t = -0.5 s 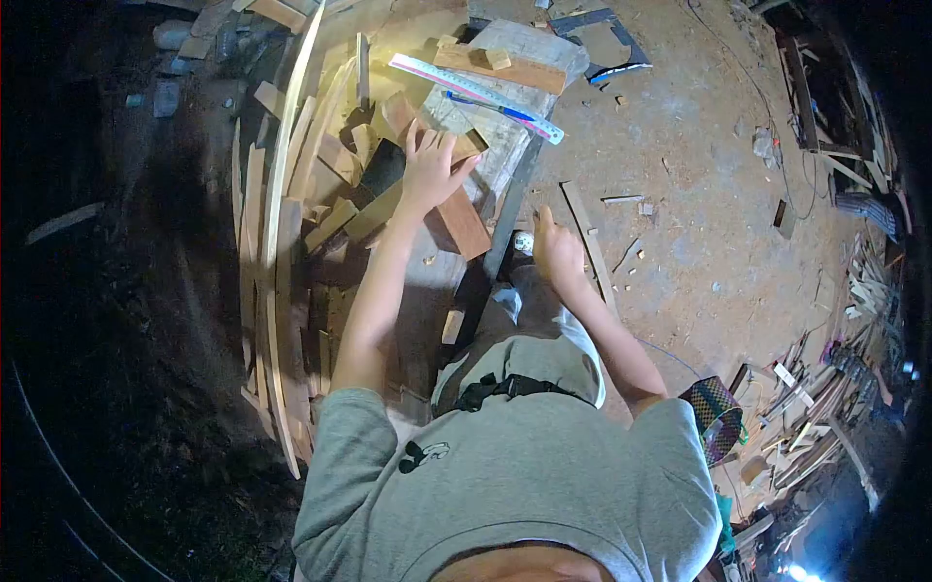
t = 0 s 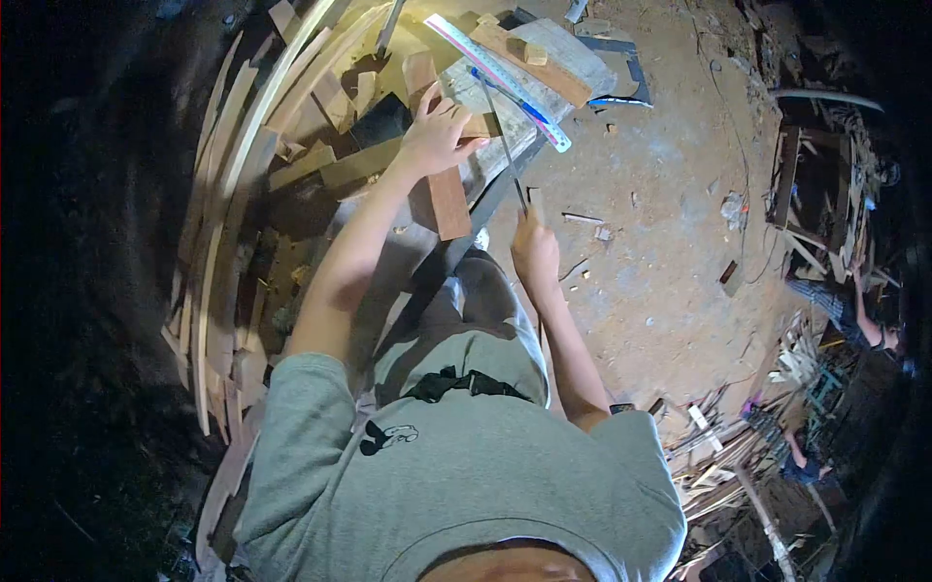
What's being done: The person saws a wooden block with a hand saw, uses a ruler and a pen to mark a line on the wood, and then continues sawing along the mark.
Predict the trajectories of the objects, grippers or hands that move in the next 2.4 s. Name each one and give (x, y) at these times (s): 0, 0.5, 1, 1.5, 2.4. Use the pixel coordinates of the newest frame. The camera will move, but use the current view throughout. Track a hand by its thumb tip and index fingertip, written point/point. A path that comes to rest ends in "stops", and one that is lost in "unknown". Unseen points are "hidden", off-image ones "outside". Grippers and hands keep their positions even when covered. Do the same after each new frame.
hand saw: (505, 148) (497, 121) (511, 149) (502, 136) (505, 135)
right hand: (520, 216)/(524, 218) (509, 189)/(513, 184) (523, 218)/(528, 223) (515, 201)/(521, 200) (518, 200)/(523, 199)

